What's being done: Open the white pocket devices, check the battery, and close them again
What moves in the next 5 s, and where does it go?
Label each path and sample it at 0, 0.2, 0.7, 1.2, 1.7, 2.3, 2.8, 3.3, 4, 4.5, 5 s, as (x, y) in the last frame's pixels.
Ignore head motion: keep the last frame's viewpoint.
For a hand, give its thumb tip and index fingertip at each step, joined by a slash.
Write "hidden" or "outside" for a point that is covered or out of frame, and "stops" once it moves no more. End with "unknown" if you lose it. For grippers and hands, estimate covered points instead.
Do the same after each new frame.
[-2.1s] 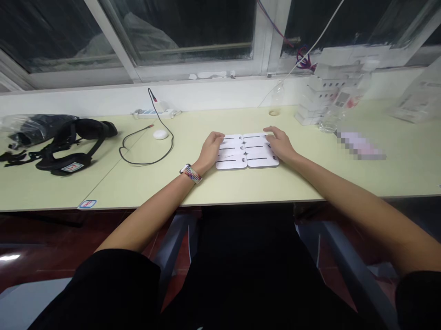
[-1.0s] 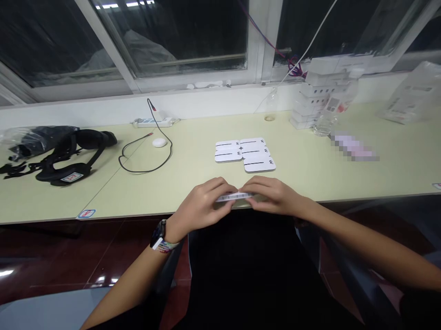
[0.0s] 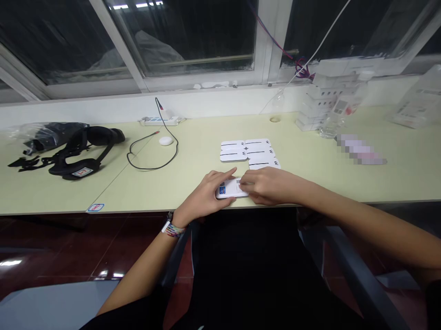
white back cover: (232, 188) (232, 188) (232, 187) (232, 188) (233, 181) (262, 157) stops
black battery: hidden hidden hidden hidden (232, 189) (231, 186) (227, 187) (226, 186) (232, 189) (231, 183) (253, 181)
left hand: (233, 198)/(239, 168) (233, 199)/(239, 166) (230, 197)/(237, 164) (232, 197)/(236, 167) (233, 197)/(235, 165) (227, 200)/(220, 157) (221, 197)/(209, 154) (221, 196)/(211, 155) (222, 196)/(211, 155) (222, 196)/(213, 157) (221, 195)/(216, 159)
right hand: (251, 191)/(249, 192) (250, 190)/(251, 194) (247, 189)/(244, 194) (246, 194)/(233, 182) (246, 181)/(247, 184) (269, 162)/(266, 158) (234, 186)/(234, 188) (221, 189)/(224, 188) (221, 180)/(221, 182) (224, 191)/(222, 187) (266, 185)/(266, 179)

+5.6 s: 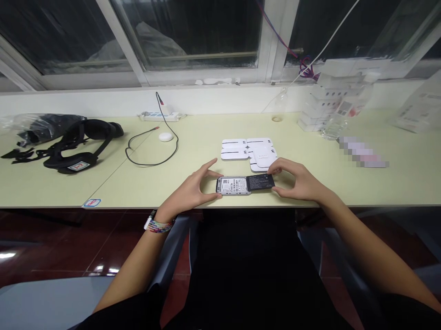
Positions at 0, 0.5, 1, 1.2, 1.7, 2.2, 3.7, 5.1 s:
black battery: (260, 182) (261, 181) (261, 181) (260, 181) (261, 181) (258, 178) (233, 183) (235, 184)
right hand: (274, 187)/(270, 177) (273, 186)/(265, 169) (273, 187)/(265, 170) (273, 187)/(265, 170) (273, 187)/(265, 170) (268, 180)/(261, 167) (227, 191)/(224, 190) (264, 155)/(263, 140)

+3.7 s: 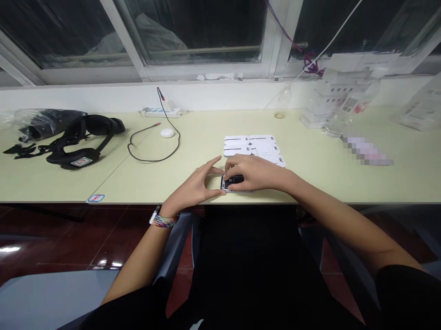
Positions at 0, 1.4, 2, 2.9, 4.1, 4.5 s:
white back cover: (266, 151) (266, 149) (236, 180) (236, 181) (237, 179) hidden
left hand: (227, 192)/(222, 156) (225, 191)/(223, 158) (226, 191)/(223, 158) (227, 191)/(229, 176) (224, 186)/(229, 178) (227, 184)/(236, 173)
right hand: (230, 187)/(226, 186) (266, 152)/(265, 136) (251, 187)/(233, 182) (245, 190)/(231, 183) (247, 186)/(232, 172) (249, 182)/(238, 152)

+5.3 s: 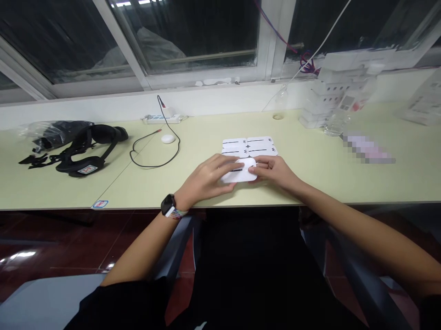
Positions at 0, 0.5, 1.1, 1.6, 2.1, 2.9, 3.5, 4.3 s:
white pocket device: (240, 171) (235, 133) (236, 135) (236, 136) (237, 141) stops
white pocket device: (235, 152) (235, 152) (235, 152) (236, 154) (237, 165) stops
white pocket device: (234, 143) (234, 143) (234, 143) (237, 145) (239, 152) (236, 155) stops
left hand: (235, 180)/(245, 163) (235, 140)/(237, 130) (237, 136)/(241, 132) (242, 144)/(245, 136) (241, 154)/(245, 145) stops
right hand: (247, 169)/(245, 163) (263, 159)/(257, 154) (255, 151)/(250, 146) (255, 145)/(251, 143) stops

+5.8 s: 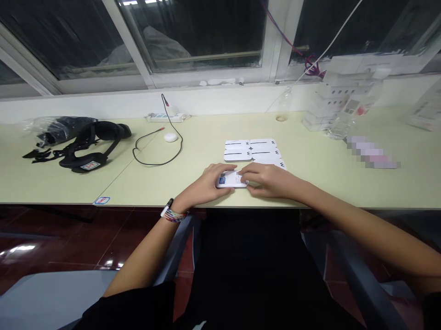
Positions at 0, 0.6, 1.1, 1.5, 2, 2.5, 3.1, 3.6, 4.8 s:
white back cover: (233, 179) (231, 180) (231, 181) (232, 180) (264, 141) (270, 154) stops
left hand: (234, 189)/(239, 169) (231, 191)/(236, 163) (231, 191)/(235, 164) (232, 191)/(235, 161) (232, 192)/(228, 153) (222, 193)/(222, 158) (222, 190)/(217, 153) stops
right hand: (250, 185)/(243, 185) (247, 180)/(245, 187) (248, 179)/(243, 186) (240, 189)/(232, 174) (270, 146)/(263, 137) (270, 154)/(269, 152) (225, 183)/(226, 181) stops

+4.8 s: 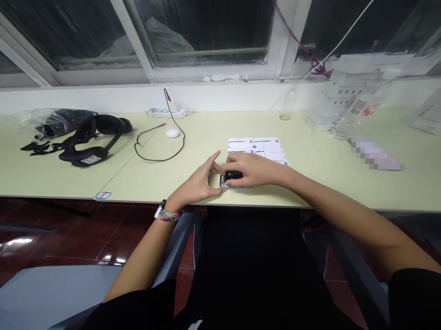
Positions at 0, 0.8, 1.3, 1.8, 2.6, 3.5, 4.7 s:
black battery: (234, 175) (262, 175) (263, 175) (263, 175) (263, 175) (249, 170) (232, 180)
left hand: (225, 188)/(222, 149) (224, 188)/(224, 152) (224, 188)/(224, 153) (224, 189)/(226, 154) stops
right hand: (229, 182)/(227, 179) (277, 179)/(274, 170) (276, 181)/(272, 170) (276, 181)/(271, 170) (276, 180)/(270, 169) (252, 172)/(251, 160) (230, 203)/(222, 184)

